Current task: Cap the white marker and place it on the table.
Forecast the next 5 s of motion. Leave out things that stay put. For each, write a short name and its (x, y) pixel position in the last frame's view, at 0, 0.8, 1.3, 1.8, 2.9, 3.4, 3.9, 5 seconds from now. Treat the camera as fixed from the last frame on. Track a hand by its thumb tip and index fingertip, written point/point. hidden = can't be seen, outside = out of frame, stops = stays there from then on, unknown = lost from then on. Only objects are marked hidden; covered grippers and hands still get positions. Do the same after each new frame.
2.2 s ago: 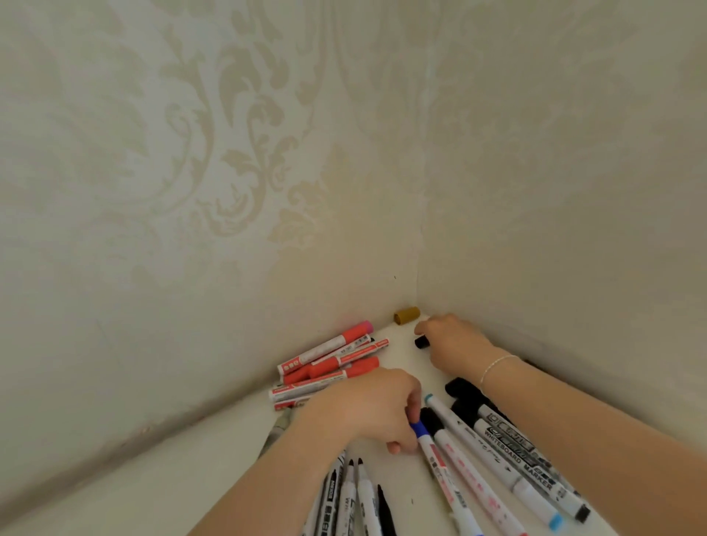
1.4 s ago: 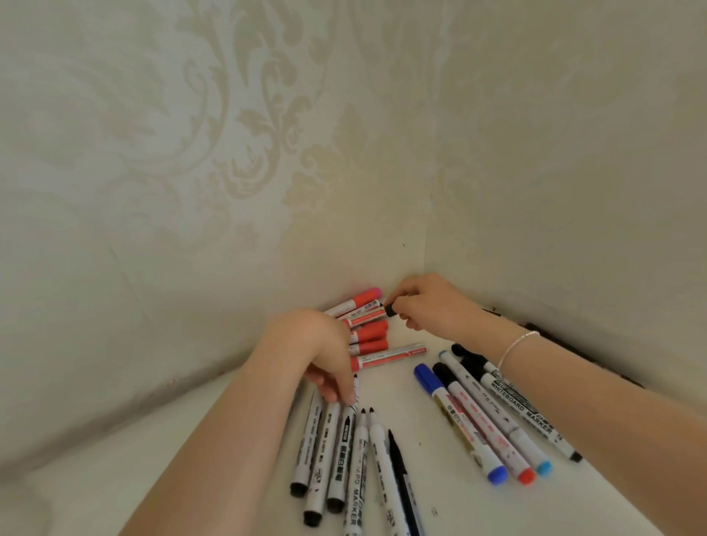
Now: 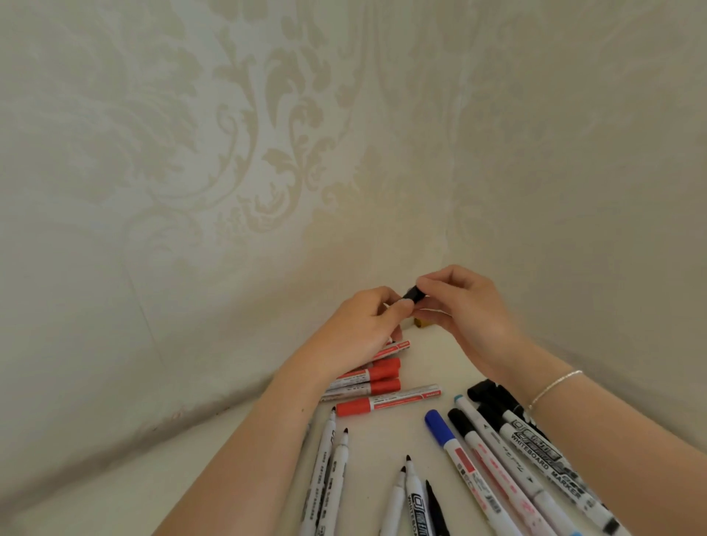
white whiteboard marker with large lettering: (392, 308) (396, 302) (434, 377) (481, 472) stops
white marker with small print: (393, 504) (393, 504) (393, 504) hidden (377, 308) (375, 311) (386, 299) (435, 384)
black marker cap: (414, 294) (410, 283) (423, 347) (436, 410) stops
black marker cap: hidden hidden hidden hidden (432, 272) (404, 290) (406, 282) (461, 375)
right hand: (418, 284)/(416, 286) (399, 287)/(402, 283) unknown

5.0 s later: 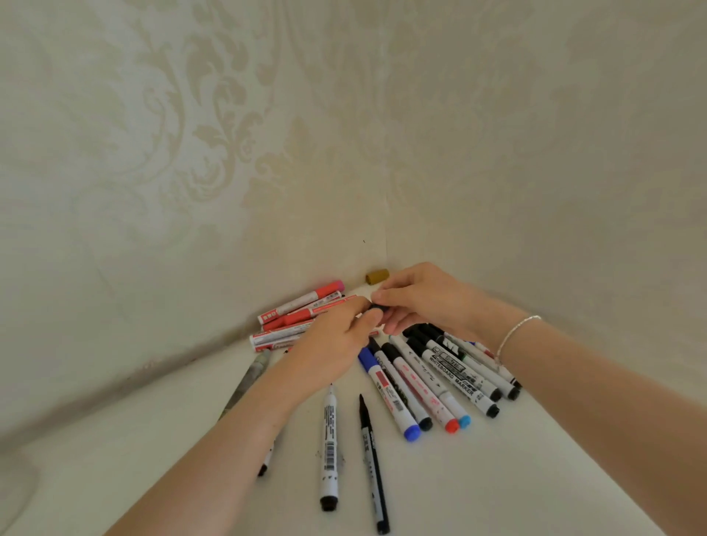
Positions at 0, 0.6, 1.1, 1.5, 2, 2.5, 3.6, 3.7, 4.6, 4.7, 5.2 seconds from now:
white marker with small print: (359, 318) (325, 351) (341, 325) (320, 298) (316, 300) (312, 302) (310, 303) (311, 304) (313, 311) (310, 310) (320, 320)
black marker cap: (378, 308) (377, 291) (375, 277) (375, 267) (360, 270) (360, 255) (352, 259) (348, 261) (331, 291) (325, 293) (342, 293)
black marker cap: hidden hidden (397, 312) (381, 278) (384, 275) (379, 266) (360, 272) (358, 273) hidden hidden hidden
left hand: (380, 309)/(384, 321) (338, 311)/(352, 329) (345, 301)/(362, 309) (328, 294)/(344, 293) (340, 297)/(352, 284) (332, 300)/(348, 290) (329, 296)/(346, 294) (332, 297)/(350, 296) (324, 300)/(341, 315) (319, 301)/(335, 321) (331, 309)/(340, 297)
right hand: (369, 300)/(369, 311) (415, 299)/(411, 303) (390, 313)/(400, 308) (372, 265)/(360, 264) (360, 269)/(349, 270) (361, 252)/(341, 243) (343, 242)/(354, 247) (340, 243)/(351, 249) (326, 268)/(338, 278) (322, 268)/(336, 277) (321, 290)/(343, 289)

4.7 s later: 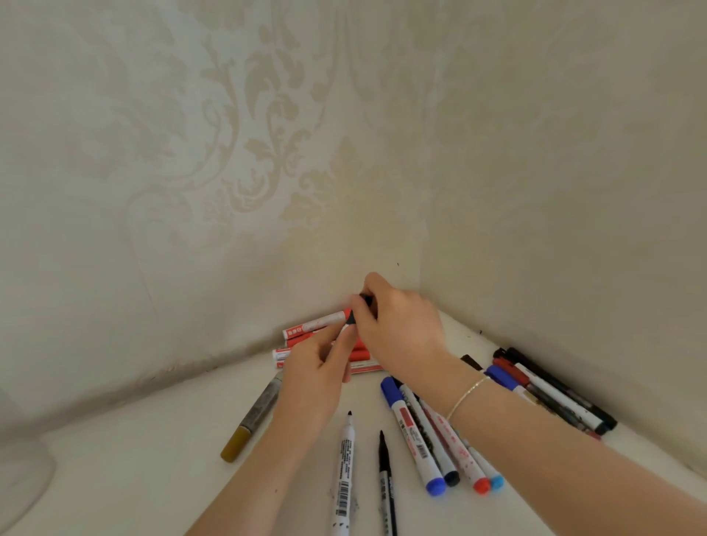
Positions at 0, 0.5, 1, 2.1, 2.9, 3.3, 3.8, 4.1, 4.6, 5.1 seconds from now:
white marker with small print: (340, 336) (349, 348) hidden (289, 470) stops
white marker with barcode: (345, 475) (345, 475) (345, 475) (345, 475) (340, 329) (345, 334) (340, 342) (343, 341) stops
black marker cap: (355, 316) (373, 318) (383, 298) (385, 326) (373, 280) (358, 289) (345, 311) (358, 287) (343, 320) (357, 303)
black marker cap: hidden hidden (393, 305) (400, 336) (387, 293) (375, 302) (365, 319) (372, 317) (370, 324) (374, 323)
left hand: (348, 324)/(362, 346) (359, 334)/(369, 322) (362, 316)/(385, 325) (352, 404)/(333, 390) (352, 323)/(362, 328) (359, 324)/(366, 333) (363, 325)/(370, 329) (370, 326)/(374, 316) (370, 336)/(376, 333) (370, 332)/(372, 312)
right hand: (355, 289)/(368, 300) (351, 312)/(374, 314) (357, 296)/(367, 303) (371, 322)/(381, 323) (367, 276)/(371, 279) (353, 282)/(356, 291) (339, 303)/(346, 310) (345, 277)/(356, 284) (329, 316)/(321, 328) (346, 293)/(347, 297)

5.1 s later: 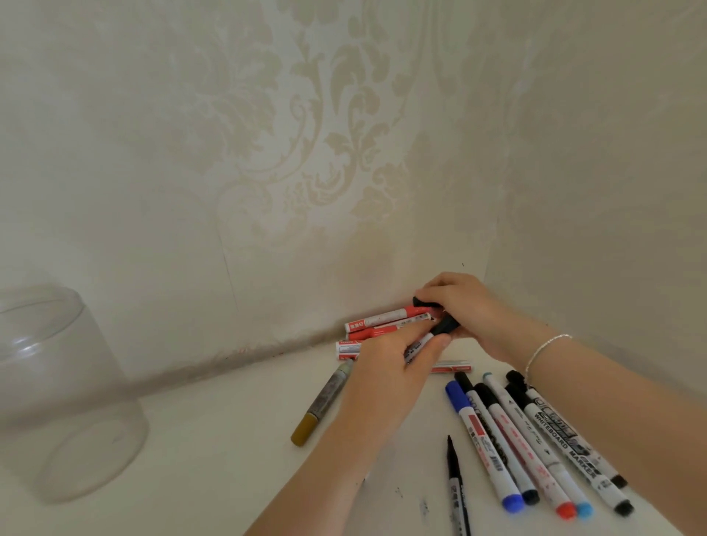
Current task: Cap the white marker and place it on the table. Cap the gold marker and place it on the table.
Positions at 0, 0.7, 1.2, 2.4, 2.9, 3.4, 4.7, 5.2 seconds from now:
white marker with barcode: (418, 347) (393, 395) (411, 359) (441, 443) stops
gold marker: (321, 403) (321, 403) (321, 403) (320, 404) (348, 311) (348, 304) (341, 308) (338, 308)
gold marker cap: hidden (471, 302) (471, 302) (460, 302) (429, 260) (390, 270) (370, 275) (367, 280)
black marker cap: (426, 303) (426, 390) hidden (417, 385) stops
black marker cap: (445, 325) (408, 319) (431, 344) (439, 393) stops
left hand: (444, 334)/(445, 313) (407, 326)/(422, 340) (437, 341)/(441, 340) (348, 362)/(316, 362) (354, 319)/(350, 327) (353, 314)/(355, 328) (356, 314)/(360, 323) (368, 298)/(376, 302)
right hand: (415, 291)/(414, 296) (422, 393)/(425, 379) (424, 333)/(412, 334) (474, 307)/(464, 300) (422, 270)/(426, 264) (385, 284)/(376, 275) (374, 276)/(370, 268) (345, 266)/(362, 285)

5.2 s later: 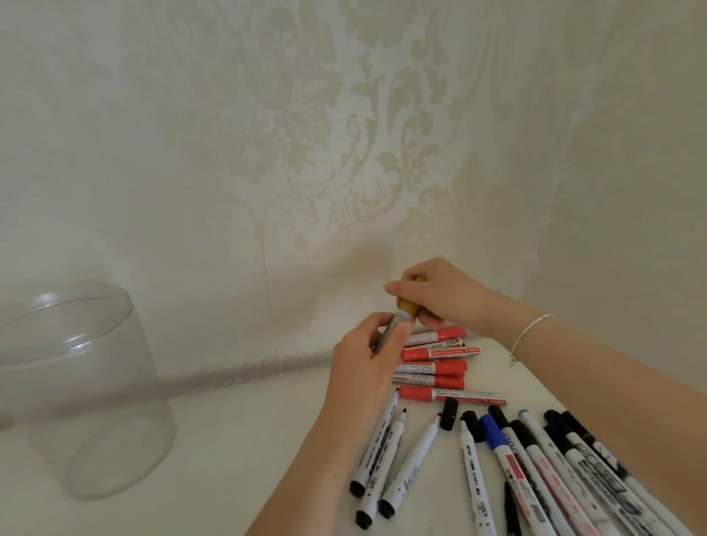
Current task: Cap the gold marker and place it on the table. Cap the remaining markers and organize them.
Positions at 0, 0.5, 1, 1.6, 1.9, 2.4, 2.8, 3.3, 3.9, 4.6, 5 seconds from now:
white whiteboard marker with large lettering: (530, 473) (530, 473) (530, 473) (530, 473) (530, 473) (530, 473) (530, 473) (508, 437) (520, 448) (547, 496) (547, 496)
gold marker: (389, 333) (404, 340) (655, 347) outside outside (696, 416) outside outside outside hidden hidden
gold marker cap: (410, 303) (424, 305) (638, 265) (655, 374) (670, 358) (628, 347) (636, 360) (632, 410) (624, 401) hidden hidden
black marker cap: (498, 417) (498, 417) (498, 417) (498, 417) (498, 417) (498, 417) (498, 417) (493, 419) (504, 435) stops
blue-capped white marker: (516, 477) (516, 477) (516, 477) (516, 477) (516, 477) (516, 477) (516, 477) (532, 535) outside outside outside
white marker with pink print and red end: (556, 480) (556, 480) (556, 480) (556, 480) (556, 480) (556, 480) (556, 480) (562, 501) (584, 525) (582, 515) (582, 515)
white marker with light blue ends: (571, 474) (571, 474) (571, 474) (571, 474) (571, 474) (571, 474) (571, 474) (575, 493) (608, 519) (601, 512) (601, 512)
black-capped whiteboard marker: (604, 482) (604, 482) (604, 482) (604, 482) (604, 482) (604, 482) (604, 482) outside outside outside outside
black-capped whiteboard marker: (610, 472) (610, 472) (610, 472) (610, 472) (610, 472) (610, 472) (610, 472) (633, 512) (666, 535) (647, 517) (647, 517)
black-capped gray marker: (641, 485) (641, 485) (641, 485) (641, 485) (641, 485) (641, 485) (641, 485) (674, 532) outside outside outside
red-capped whiteboard marker: (418, 350) (418, 350) (418, 350) (418, 350) (418, 350) (418, 350) (418, 350) (418, 350) (418, 350) (431, 347) (440, 345)
red-capped white marker: (426, 369) (426, 369) (426, 369) (426, 369) (426, 369) (426, 369) (426, 369) (426, 369) (426, 369) (426, 369) (443, 363)
left hand: (409, 321)/(417, 325) (418, 329)/(420, 344) (503, 388)/(498, 393) (563, 408)/(573, 380) (558, 357)/(568, 356) (520, 395)/(536, 403) (628, 506)/(648, 453) outside/(683, 498) outside (450, 354)/(465, 337) (439, 378)/(447, 323)
right hand: (385, 285)/(402, 306) (401, 297)/(414, 308) (608, 305)/(628, 284) (663, 387)/(612, 346) (640, 335)/(631, 349) (609, 326)/(616, 362) (619, 363)/(637, 390) (619, 419)/(635, 416) (623, 412)/(611, 389) (529, 377)/(516, 353) (486, 367)/(479, 339)

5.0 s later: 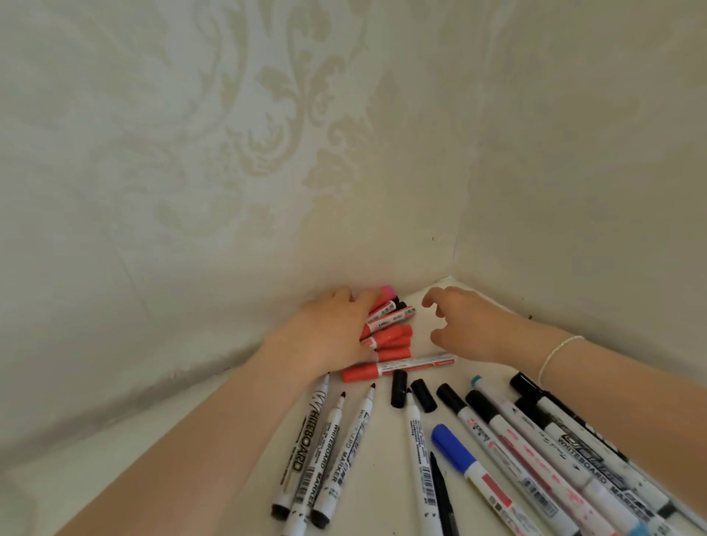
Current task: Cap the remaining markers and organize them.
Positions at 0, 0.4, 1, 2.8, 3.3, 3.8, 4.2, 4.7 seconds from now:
thin black pen: (443, 496) (443, 496) (443, 496) hidden (379, 294) (385, 272) (392, 270) (392, 268)
slim black pen cap: hidden (387, 304) (387, 304) (421, 288) (441, 274) (438, 254) (431, 252) (403, 259)
short black cap: hidden (397, 309) (422, 306) hidden (443, 309) stops
red-capped marker with red label: hidden hidden (227, 368) (196, 380) stops
red-capped whiteboard marker: (379, 313) (355, 318) hidden (273, 357) (273, 357) (273, 357) (273, 357) hidden
red-capped marker with red stripe: (387, 322) (371, 322) hidden (286, 407) stops
red-capped white marker: (384, 337) (375, 331) (370, 337) (348, 348) stops
red-capped gray marker: (378, 356) (363, 356) (347, 369) (327, 378) stops
pink-capped marker: (386, 294) (373, 301) (366, 314) (345, 321) stops
left hand: (383, 348)/(384, 285) (343, 336)/(341, 309) (338, 321)/(342, 314) unknown
right hand: (430, 325)/(419, 295) (419, 333)/(396, 305) (429, 304)/(408, 292) (422, 270)/(425, 272) (416, 255)/(427, 264) (438, 254)/(431, 248) (435, 251)/(426, 245) (399, 248)/(387, 256)

